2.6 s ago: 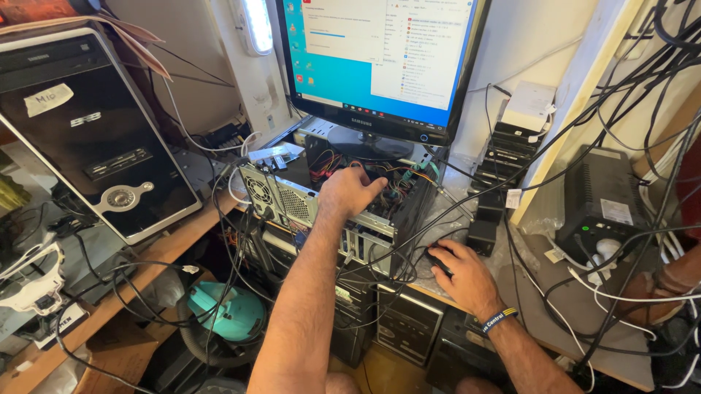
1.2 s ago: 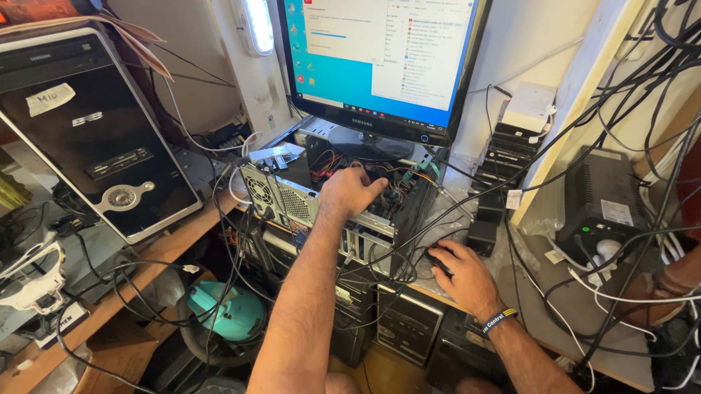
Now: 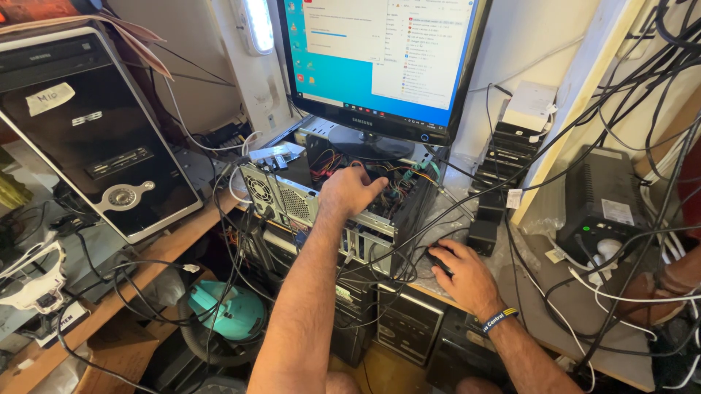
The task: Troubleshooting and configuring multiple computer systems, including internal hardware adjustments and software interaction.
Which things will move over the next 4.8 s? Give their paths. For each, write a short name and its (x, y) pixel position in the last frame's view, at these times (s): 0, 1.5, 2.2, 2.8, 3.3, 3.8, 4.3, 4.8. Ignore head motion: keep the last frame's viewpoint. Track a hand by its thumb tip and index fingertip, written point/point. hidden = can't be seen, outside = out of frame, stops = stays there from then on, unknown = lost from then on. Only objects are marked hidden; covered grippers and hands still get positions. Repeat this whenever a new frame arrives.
black and orange mouse: (439, 259) (440, 260) (439, 262) (446, 266) (446, 273) (446, 273) hidden hidden
left hand: (386, 182)/(370, 188) (387, 183)/(369, 189) (381, 177)/(365, 178) (308, 331)/(302, 322) outside outside outside outside
right hand: (433, 269)/(430, 250) (433, 269)/(430, 251) (432, 269)/(429, 250) (453, 259)/(447, 249) (459, 336)/(443, 319) outside (356, 358)/(357, 334) (255, 366)/(274, 345)

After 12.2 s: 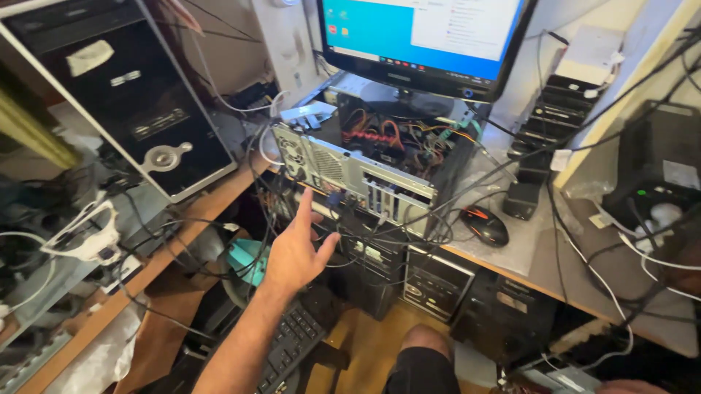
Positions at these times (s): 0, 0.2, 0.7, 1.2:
left hand: (335, 236)/(305, 189) (360, 229)/(349, 197) (388, 231)/(384, 205) (335, 223)/(308, 183)
right hand: outside/(638, 385) outside outside outside

